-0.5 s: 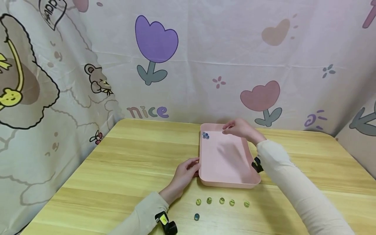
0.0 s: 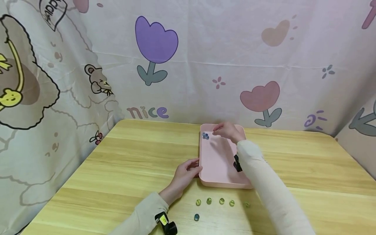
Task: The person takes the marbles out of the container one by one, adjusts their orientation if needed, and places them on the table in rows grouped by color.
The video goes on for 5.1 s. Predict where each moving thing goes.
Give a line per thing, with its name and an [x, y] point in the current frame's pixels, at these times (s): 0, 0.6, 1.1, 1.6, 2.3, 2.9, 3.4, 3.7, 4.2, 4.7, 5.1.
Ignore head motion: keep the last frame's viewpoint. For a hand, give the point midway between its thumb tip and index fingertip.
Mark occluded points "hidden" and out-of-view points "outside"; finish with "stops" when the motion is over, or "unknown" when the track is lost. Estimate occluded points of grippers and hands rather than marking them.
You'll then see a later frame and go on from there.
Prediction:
blue glass marble: [207, 135] [207, 135] [207, 135] [207, 135] [207, 134] [206, 122] [209, 123] [211, 122] [214, 127] [219, 130] [219, 132]
right hand: [210, 134] [208, 136] [205, 138] [206, 138] [207, 136] [203, 124] [206, 125] [208, 124] [212, 129] [216, 132] [216, 134]

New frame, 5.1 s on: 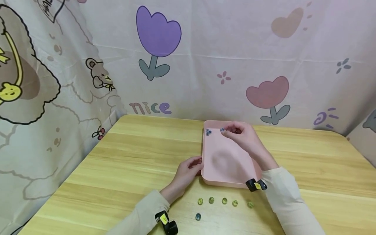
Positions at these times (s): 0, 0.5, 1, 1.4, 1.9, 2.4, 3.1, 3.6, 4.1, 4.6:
blue glass marble: [223, 130] [222, 131] [220, 134] [224, 136] [226, 137] [232, 137] [230, 139] [229, 144] stops
right hand: [220, 132] [219, 134] [217, 137] [221, 139] [223, 139] [229, 141] [227, 142] [226, 146] [227, 147] [224, 149]

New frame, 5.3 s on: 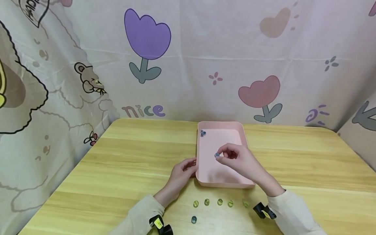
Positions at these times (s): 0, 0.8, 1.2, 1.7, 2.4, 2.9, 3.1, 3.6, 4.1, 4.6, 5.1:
blue glass marble: [217, 155] [214, 169] [213, 170] [211, 174] [207, 190] [210, 201] [211, 207] [209, 217] stops
right hand: [214, 159] [212, 173] [210, 174] [209, 178] [204, 195] [206, 206] [208, 212] [205, 223] stops

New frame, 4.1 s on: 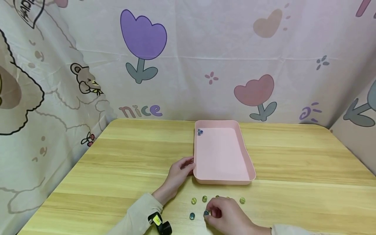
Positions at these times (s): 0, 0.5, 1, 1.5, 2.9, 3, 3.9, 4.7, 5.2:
right hand: [202, 220] [201, 219] [200, 220] [203, 222] [196, 220] [196, 221] [200, 220] [206, 220] [218, 193]

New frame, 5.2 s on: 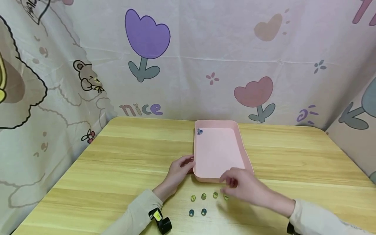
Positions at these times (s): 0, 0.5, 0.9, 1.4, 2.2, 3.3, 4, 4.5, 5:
blue glass marble: [201, 131] [201, 131] [201, 131] [201, 131] [198, 131] [198, 130] [205, 120] [213, 117] [214, 122]
right hand: [217, 190] [218, 150] [209, 131] [199, 129] [196, 133] [198, 132] [202, 122] [210, 119] [211, 125]

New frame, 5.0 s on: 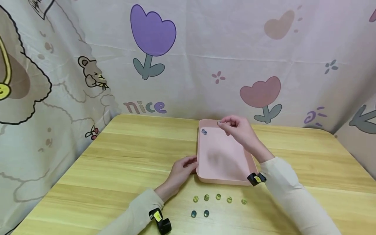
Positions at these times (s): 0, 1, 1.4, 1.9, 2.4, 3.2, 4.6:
blue glass marble: [220, 123] [216, 137] [217, 137] [217, 143] [220, 148] [222, 159] [221, 166]
right hand: [216, 125] [214, 139] [214, 140] [214, 145] [216, 151] [219, 161] [218, 169]

